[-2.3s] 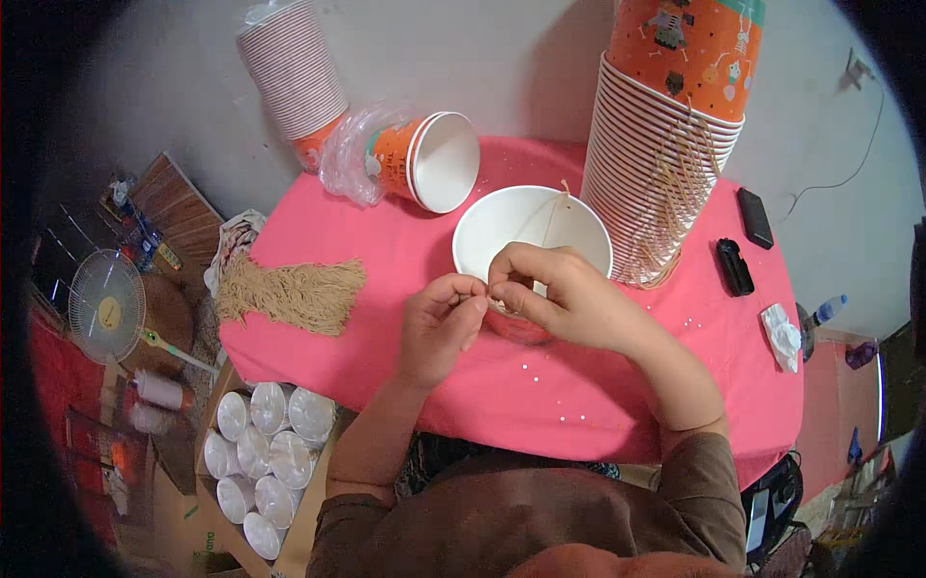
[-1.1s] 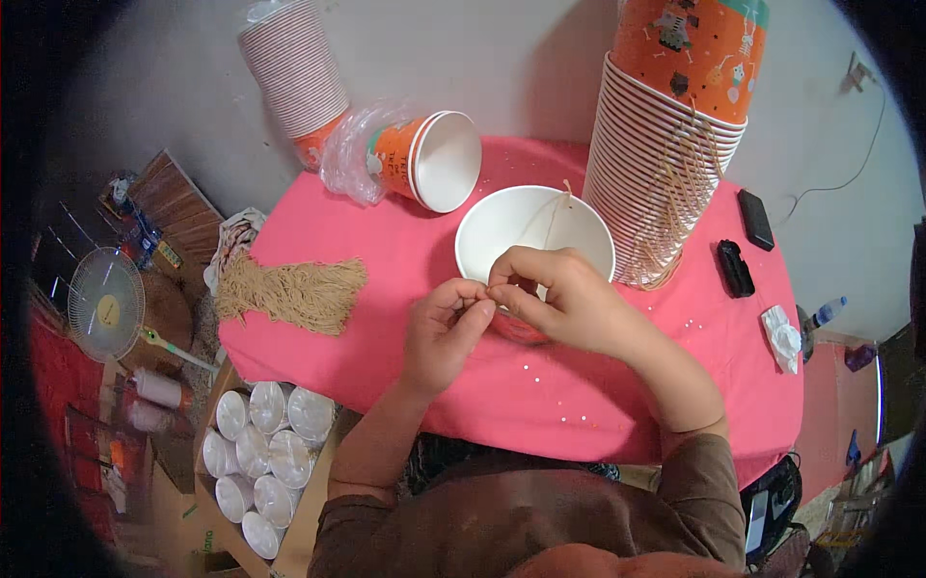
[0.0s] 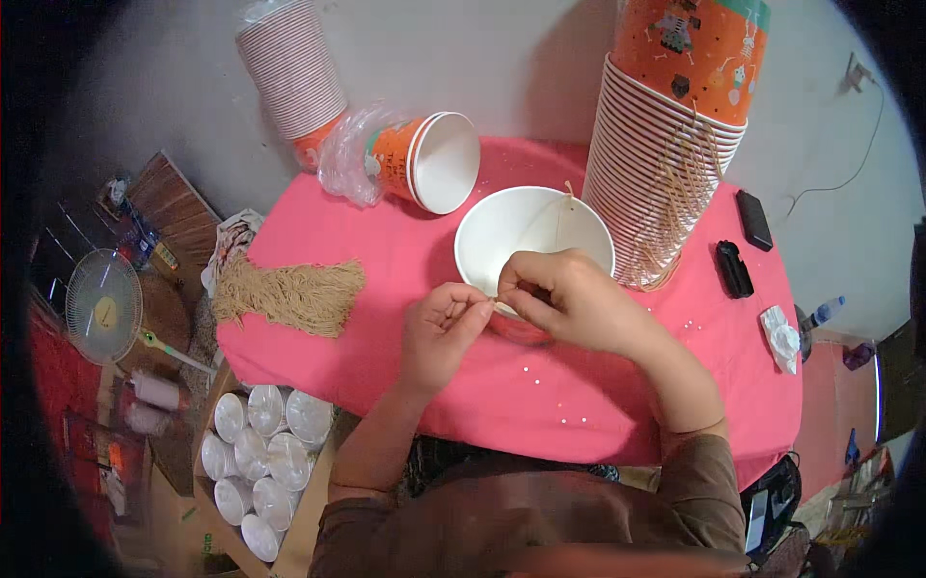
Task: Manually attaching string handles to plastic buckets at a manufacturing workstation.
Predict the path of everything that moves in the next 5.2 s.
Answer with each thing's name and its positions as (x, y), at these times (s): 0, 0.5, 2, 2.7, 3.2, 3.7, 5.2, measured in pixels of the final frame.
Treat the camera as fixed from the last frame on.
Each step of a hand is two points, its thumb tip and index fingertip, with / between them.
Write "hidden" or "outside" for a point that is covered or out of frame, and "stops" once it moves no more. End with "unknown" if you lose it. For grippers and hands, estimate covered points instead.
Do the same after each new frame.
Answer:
orange Halloween bucket: (532, 253) (537, 252) (531, 256) (527, 262) (521, 266) (521, 282) (796, 75)
twine string handle: (557, 238) (555, 241) (553, 240) (500, 305) (498, 307) (525, 279) hidden
left hand: (485, 305)/(487, 305) (484, 309)/(485, 311) (486, 309)/(488, 301) (479, 302)/(473, 291) (486, 311)/(485, 301) (475, 332)/(474, 326) (473, 264)/(477, 260)
right hand: (512, 295)/(517, 293) (505, 301)/(513, 295) (518, 304)/(521, 300) (526, 310)/(529, 298) (524, 320)/(523, 307) (566, 252)/(568, 243) unknown

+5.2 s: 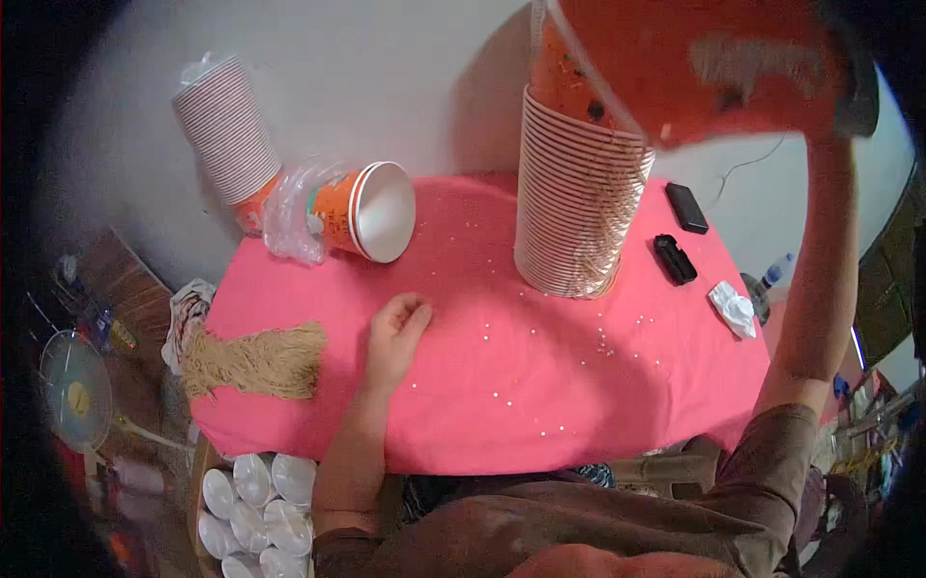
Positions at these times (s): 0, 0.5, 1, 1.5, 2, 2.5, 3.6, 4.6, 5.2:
orange Halloween bucket: (702, 69) (613, 29) (607, 67) (592, 69) stops
orange Halloween bucket: (380, 212) (380, 212) (380, 212) (380, 212) (384, 205) (387, 225) (448, 283) (446, 279) (450, 286)
orange Halloween bucket: (337, 208) (337, 208) (337, 208) (337, 208) (337, 208) (329, 232) (369, 217) stops
twine string handle: hidden hidden hidden hidden hidden hidden hidden (409, 330) (445, 370)
left hand: (423, 308)/(426, 303) (437, 326)/(438, 324) (436, 330)/(436, 327) (412, 321)/(406, 306) (381, 297)/(362, 274) (397, 302)/(359, 254) (271, 323)/(265, 325) (393, 335)/(386, 329) (432, 372)/(429, 347)
right hand: (794, 44)/outside outside (632, 4)/(651, 19) (538, 144)/(519, 101) (364, 252)/(369, 241) (407, 271)/(413, 266) (478, 342)/(459, 317) (437, 360)/(415, 318) (476, 381)/(495, 368)

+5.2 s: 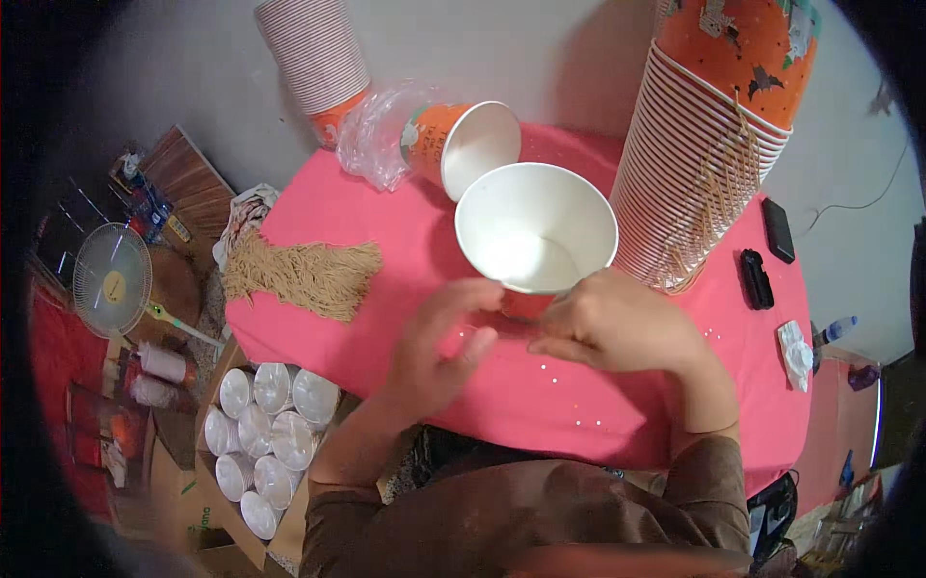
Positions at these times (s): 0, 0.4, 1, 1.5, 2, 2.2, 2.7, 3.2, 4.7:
twine string handle: (506, 329) (425, 323) (395, 317) (396, 316) (388, 308) (389, 306) (477, 297) (497, 307) (520, 265)
left hand: (491, 328)/(496, 299) (521, 353)/(525, 343) (496, 329)/(503, 315) (489, 318)/(497, 296) (481, 287)/(489, 271) (479, 283)/(486, 265) (470, 303)/(469, 271) (488, 312)/(488, 281) (508, 298)/(506, 298)
right hand: (537, 351)/(560, 342) (551, 362)/(571, 348) (585, 302)/(563, 288) (578, 293)/(554, 274) (588, 294)/(571, 285) (583, 298)/(569, 287) (535, 308)/(523, 277) (518, 314)/(515, 296) (537, 260)/(536, 255)

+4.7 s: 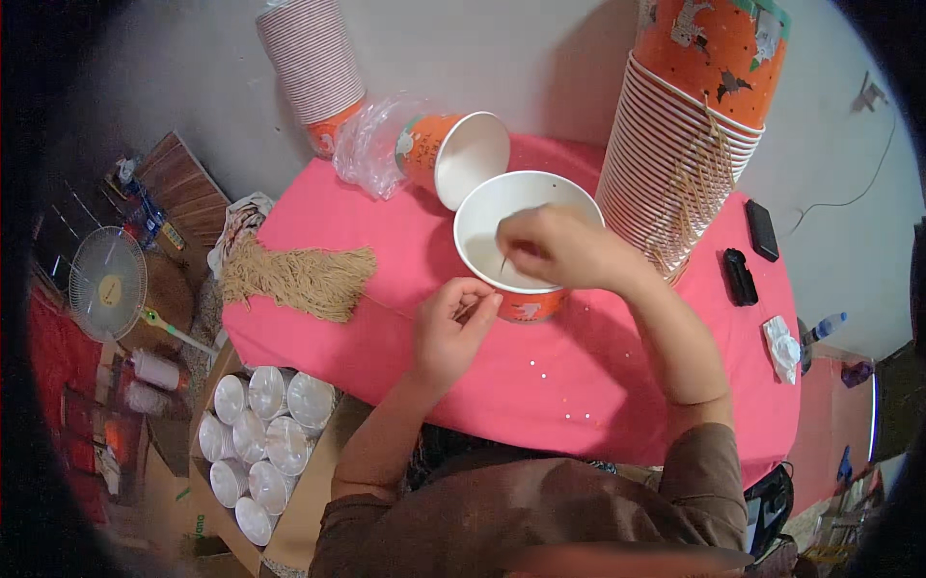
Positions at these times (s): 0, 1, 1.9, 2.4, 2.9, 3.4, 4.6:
twine string handle: (503, 266) (513, 302) (518, 279) (508, 270) (506, 272) (543, 330) (527, 334)
left hand: (493, 297)/(491, 297) (477, 314)/(484, 308) (508, 291)/(511, 285) (475, 270)/(486, 275) (474, 273)/(483, 276) (473, 301)/(475, 298) (501, 308)/(497, 298)
right hand: (519, 261)/(518, 256) (585, 299)/(586, 277) (540, 273)/(534, 260) (539, 300)/(538, 289) (542, 306)/(544, 298) (551, 307)/(553, 298) (517, 306)/(525, 304)

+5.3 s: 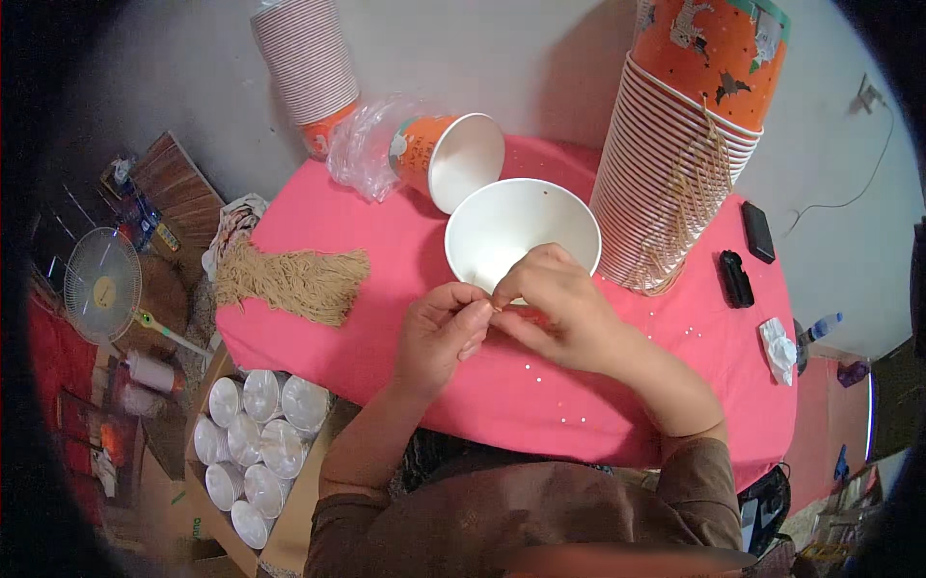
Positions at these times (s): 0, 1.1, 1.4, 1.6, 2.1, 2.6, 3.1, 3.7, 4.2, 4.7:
left hand: (479, 302)/(489, 302) (470, 300)/(486, 298) (475, 306)/(486, 304) (480, 310)/(493, 307) (489, 314)/(493, 314) (491, 318)/(496, 314) (492, 319)/(496, 314) (491, 324)/(497, 318) stops

